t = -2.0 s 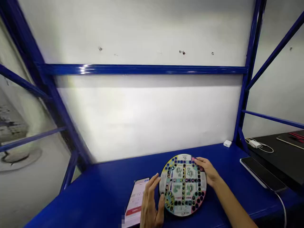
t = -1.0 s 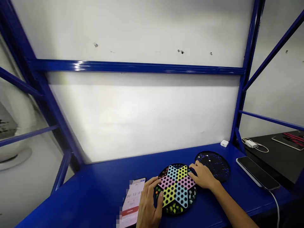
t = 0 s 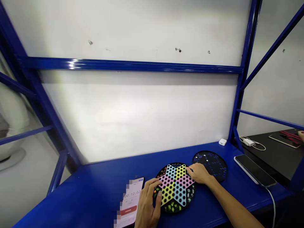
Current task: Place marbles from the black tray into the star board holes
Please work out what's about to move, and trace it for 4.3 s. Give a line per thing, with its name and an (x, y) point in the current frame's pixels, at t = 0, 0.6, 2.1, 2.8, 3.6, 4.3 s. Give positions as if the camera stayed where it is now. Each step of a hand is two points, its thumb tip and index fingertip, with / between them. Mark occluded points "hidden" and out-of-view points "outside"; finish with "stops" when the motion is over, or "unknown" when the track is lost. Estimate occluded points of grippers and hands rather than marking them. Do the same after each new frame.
left hand: (160, 191)/(162, 183) (160, 191)/(161, 184) (161, 192)/(163, 185) (162, 192)/(164, 187) (163, 193)/(166, 187) (164, 193)/(167, 187)
right hand: (187, 166)/(192, 177) (194, 160)/(195, 164) (191, 170)/(196, 179) (186, 195)/(189, 190) (186, 195)/(189, 195) (200, 163)/(202, 172)

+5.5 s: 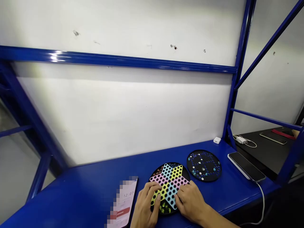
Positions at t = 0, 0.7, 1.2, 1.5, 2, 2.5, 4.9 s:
right hand: (175, 196)/(179, 201) (170, 206)/(180, 202) (172, 208)/(180, 203) (172, 203)/(179, 202) (199, 167)/(199, 172) (184, 194)/(187, 197) (165, 167)/(164, 167)

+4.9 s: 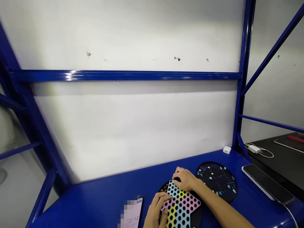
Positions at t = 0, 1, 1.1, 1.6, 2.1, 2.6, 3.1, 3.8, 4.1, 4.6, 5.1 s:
right hand: (173, 181)/(172, 181) (182, 180)/(187, 187) (182, 180)/(187, 187) (183, 179)/(188, 186) (183, 181)/(188, 188) (184, 181)/(188, 187) (183, 183)/(187, 185) (196, 169)/(204, 175) (202, 167)/(206, 174) (174, 187)/(172, 184) (161, 198)/(162, 195)

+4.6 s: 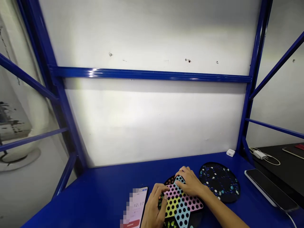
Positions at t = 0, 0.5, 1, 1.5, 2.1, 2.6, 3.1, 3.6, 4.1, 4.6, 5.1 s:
star Chinese checkers board: (181, 201) (180, 203) (179, 208) (180, 208) (181, 205) (183, 204) (182, 209) stops
left hand: (166, 193)/(170, 190) (168, 194)/(172, 192) (167, 194)/(171, 194) (167, 194)/(171, 193) (167, 192)/(170, 196) (168, 192)/(170, 195) (166, 194)/(169, 199) (167, 193)/(170, 199) (166, 193)/(170, 199) (168, 194)/(171, 199) outside/(186, 200)
right hand: (176, 182)/(175, 179) (164, 190)/(165, 188) (176, 185)/(178, 185) (179, 185)/(181, 188) (181, 183)/(187, 190) (179, 185)/(180, 187) (181, 186)/(186, 192) (180, 183)/(187, 190) (183, 184)/(189, 186) (202, 166)/(209, 172) (209, 156)/(207, 164)

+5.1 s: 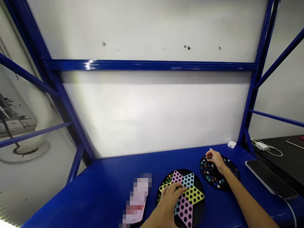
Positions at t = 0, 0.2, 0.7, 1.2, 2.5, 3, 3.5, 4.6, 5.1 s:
star Chinese checkers board: (181, 196) (180, 191) (189, 184) stops
handful of yellow marbles: hidden hidden (160, 200) hidden hidden hidden hidden (175, 179) (185, 181)
left hand: outside/(186, 188) (180, 208)/(179, 181) (161, 203)/(158, 195) (159, 200)/(162, 200) (168, 188)/(167, 195) (163, 193)/(167, 193) unknown
right hand: (209, 148)/(207, 155) (212, 146)/(208, 153) (206, 149)/(204, 158) (205, 151)/(203, 159) (202, 152)/(202, 160) (170, 188)/(166, 190) (170, 193)/(167, 193) (168, 171)/(170, 174) unknown

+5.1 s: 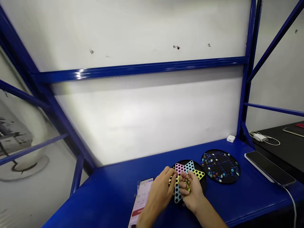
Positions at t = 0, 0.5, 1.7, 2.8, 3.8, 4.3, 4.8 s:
handful of yellow marbles: (186, 179) (196, 180) hidden hidden hidden hidden hidden
left hand: (175, 176)/(178, 181) (169, 196)/(174, 195) (168, 173)/(173, 172) (174, 168)/(174, 169) (174, 167)/(172, 174) (171, 157)/(171, 170) (192, 166)/(194, 164)

